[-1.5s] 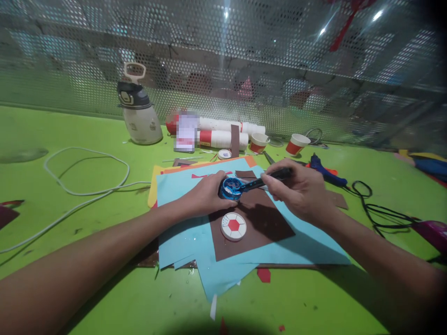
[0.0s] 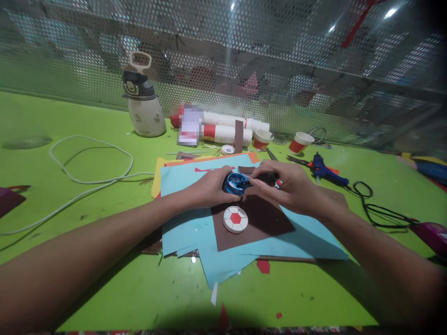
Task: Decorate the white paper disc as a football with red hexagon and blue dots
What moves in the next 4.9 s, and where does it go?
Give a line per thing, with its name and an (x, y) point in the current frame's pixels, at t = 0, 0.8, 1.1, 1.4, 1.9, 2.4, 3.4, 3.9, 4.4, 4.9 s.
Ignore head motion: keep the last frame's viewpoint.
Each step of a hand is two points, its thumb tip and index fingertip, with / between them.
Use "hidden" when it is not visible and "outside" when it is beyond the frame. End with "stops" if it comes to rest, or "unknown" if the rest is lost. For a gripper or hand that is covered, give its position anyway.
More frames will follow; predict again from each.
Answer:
black marker pen: (263, 180) (267, 176) (276, 172) (268, 165) (284, 152) (297, 157) (254, 170) (250, 172) (253, 169) (256, 163)
right hand: (251, 183)/(252, 183) (260, 166)/(272, 179) (271, 156)/(287, 176) (264, 147)/(280, 168) (281, 139)/(284, 151) (300, 139)/(296, 154) (239, 174)/(242, 175) (237, 176)/(241, 177) (238, 174)/(242, 175) (244, 167)/(247, 168)

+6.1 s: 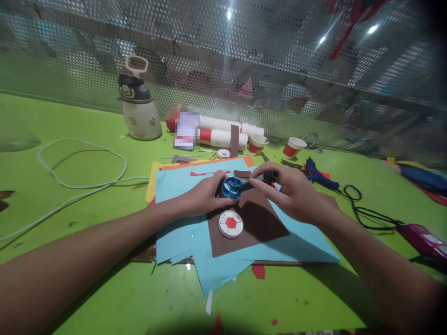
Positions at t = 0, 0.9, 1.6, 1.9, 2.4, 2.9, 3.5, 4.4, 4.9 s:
black marker pen: (260, 180) (250, 176) (255, 179) (248, 178) (257, 181) (260, 180) (263, 180) (252, 169) (266, 168)
right hand: (252, 183)/(253, 183) (247, 164)/(257, 183) (248, 168)/(255, 183) (236, 173)/(241, 183) (250, 178)/(253, 185) (256, 171)/(262, 180) (262, 179)/(261, 180) (247, 170)/(246, 169) (270, 158)/(274, 168)

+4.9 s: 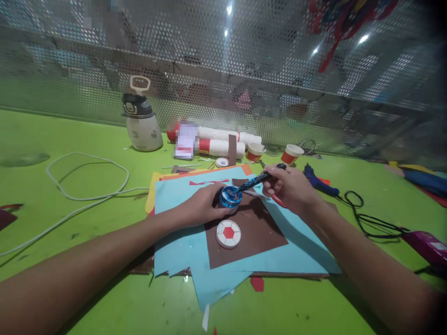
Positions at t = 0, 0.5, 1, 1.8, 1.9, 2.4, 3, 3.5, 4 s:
black marker pen: (261, 177) (264, 178) (293, 190) (260, 211) (261, 213) (253, 226) (253, 228) (251, 228) (261, 222)
white paper disc with red hexagon: (228, 233) (228, 233) (228, 233) (228, 237) (228, 240) (226, 243) stops
left hand: (234, 212)/(233, 193) (231, 213)/(235, 185) (212, 245)/(213, 214) (229, 250)/(229, 219) (229, 255)/(230, 221) (229, 259)/(228, 222) (228, 258)/(228, 227) stops
right hand: (264, 168)/(269, 177) (268, 173)/(266, 173) (296, 185)/(298, 184) (260, 208)/(260, 209) (258, 210)/(259, 213) (248, 225)/(249, 224) (246, 228)/(247, 227) (245, 230)/(246, 227) (254, 222)/(255, 221)

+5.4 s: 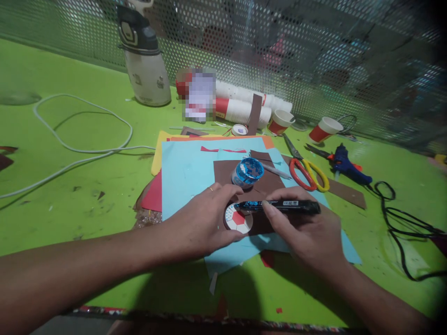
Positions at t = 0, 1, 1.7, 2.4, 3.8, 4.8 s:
black marker pen: (275, 207) (284, 209) (279, 207) (286, 207) (281, 212) (284, 209)
left hand: (240, 233)/(244, 198) (239, 240)/(248, 190) (234, 233)/(247, 189) (235, 233)/(245, 191) (238, 234)/(248, 194) (238, 232)/(249, 195)
right hand: (266, 206)/(268, 206) (274, 209)/(278, 207) (269, 205)/(272, 205) (274, 205)/(278, 206) (269, 211)/(272, 210) (272, 206)/(276, 208)

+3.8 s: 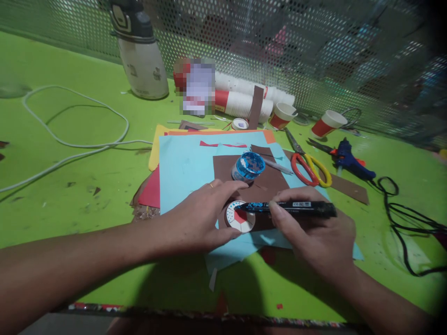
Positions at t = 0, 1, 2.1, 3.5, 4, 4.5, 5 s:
black marker pen: (284, 207) (287, 204) (282, 205) (300, 204) (284, 208) (283, 208) (290, 207)
right hand: (271, 206)/(274, 205) (274, 201)/(279, 203) (270, 203)/(274, 204) (282, 199)/(288, 203) (270, 206)/(275, 207) (270, 206)/(275, 208) (276, 204)/(281, 206)

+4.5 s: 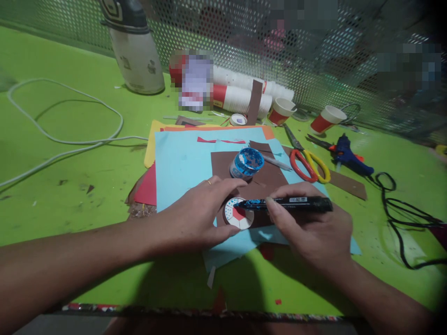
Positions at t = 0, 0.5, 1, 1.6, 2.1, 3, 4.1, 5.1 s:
black marker pen: (281, 204) (289, 203) (286, 201) (283, 201) (319, 197) (287, 202) (282, 203) (320, 193)
left hand: (236, 226)/(247, 189) (236, 225)/(248, 190) (236, 226)/(247, 190) (234, 226)/(247, 189) (238, 226)/(247, 190) (237, 229)/(249, 178) (238, 229)/(251, 182) (235, 230)/(247, 182)
right hand: (269, 202)/(274, 204) (275, 200)/(280, 202) (273, 200)/(277, 202) (270, 200)/(274, 202) (298, 189)/(304, 192) (276, 200)/(275, 200) (270, 203)/(272, 202) (306, 185)/(310, 182)

